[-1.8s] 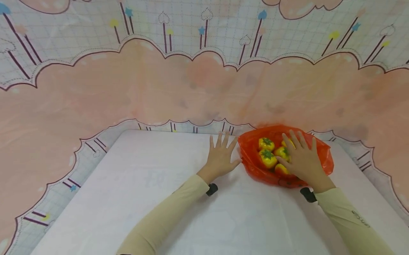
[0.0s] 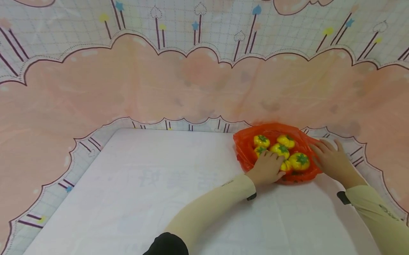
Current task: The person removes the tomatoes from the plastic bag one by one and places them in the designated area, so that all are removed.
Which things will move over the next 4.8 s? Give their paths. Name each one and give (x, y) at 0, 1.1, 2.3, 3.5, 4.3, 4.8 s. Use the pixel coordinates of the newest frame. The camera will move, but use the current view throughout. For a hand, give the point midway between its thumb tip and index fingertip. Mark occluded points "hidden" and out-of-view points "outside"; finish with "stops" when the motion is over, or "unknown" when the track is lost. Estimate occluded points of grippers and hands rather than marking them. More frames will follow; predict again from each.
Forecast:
right hand: (308, 153) (311, 155) (311, 157) (322, 151) (318, 149) (316, 150)

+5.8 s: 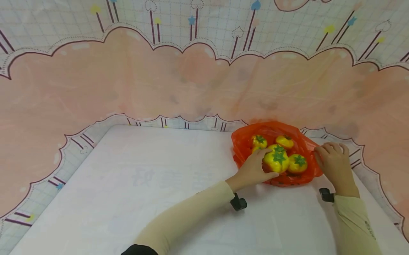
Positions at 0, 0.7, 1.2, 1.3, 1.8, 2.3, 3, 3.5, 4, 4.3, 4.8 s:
yellow-red tomato with green stem: (276, 159) (264, 163) (251, 164) (248, 164) (235, 157) (224, 152) (213, 147) (210, 146) (209, 143) stops
left hand: (271, 162) (257, 162) (243, 162) (241, 161) (228, 155) (216, 150) (205, 146) (202, 144) (202, 142) (201, 141) (202, 139)

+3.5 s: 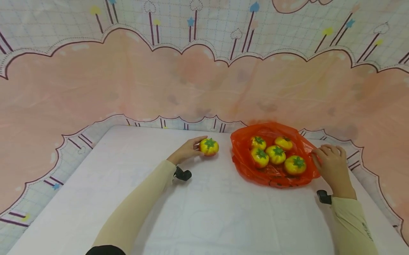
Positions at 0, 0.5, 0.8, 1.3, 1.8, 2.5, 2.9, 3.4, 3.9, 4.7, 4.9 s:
left hand: (201, 145) (201, 143) (200, 142) (201, 140) (201, 139) (202, 130) (202, 121) (225, 110) (256, 124) (267, 143) (264, 145)

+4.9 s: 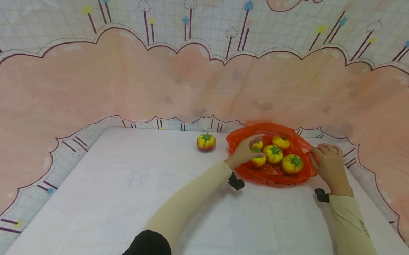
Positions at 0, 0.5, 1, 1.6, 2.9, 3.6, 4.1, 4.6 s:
left hand: (261, 144) (258, 148) (257, 150) (255, 151) (255, 156) stops

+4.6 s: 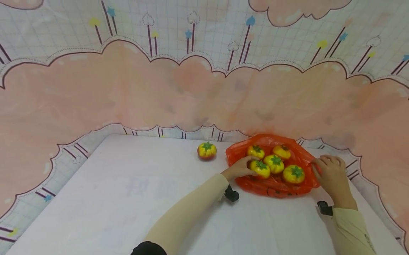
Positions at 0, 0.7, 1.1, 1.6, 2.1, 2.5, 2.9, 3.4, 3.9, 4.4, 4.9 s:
yellow-red tomato with green stem: (260, 169) (259, 171) (260, 169) (261, 166) (265, 164) (264, 160) (262, 154) (259, 152) (257, 149) (244, 146) (225, 142)
left hand: (255, 166) (256, 170) (256, 168) (257, 165) (261, 162) (261, 158) (258, 153) (255, 151) (252, 149) (240, 146) (221, 142)

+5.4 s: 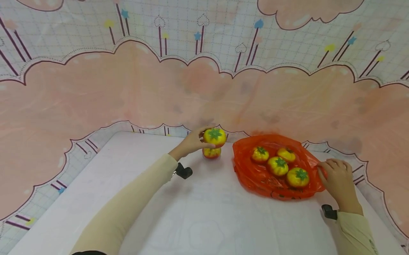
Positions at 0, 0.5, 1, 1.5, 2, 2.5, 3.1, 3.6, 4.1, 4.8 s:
yellow-red tomato with green stem: (215, 137) (202, 138) (191, 142) (189, 144) (190, 145) stops
left hand: (211, 136) (198, 137) (187, 140) (185, 143) (185, 144) (186, 144) (186, 146) (186, 146) (186, 146) (183, 144)

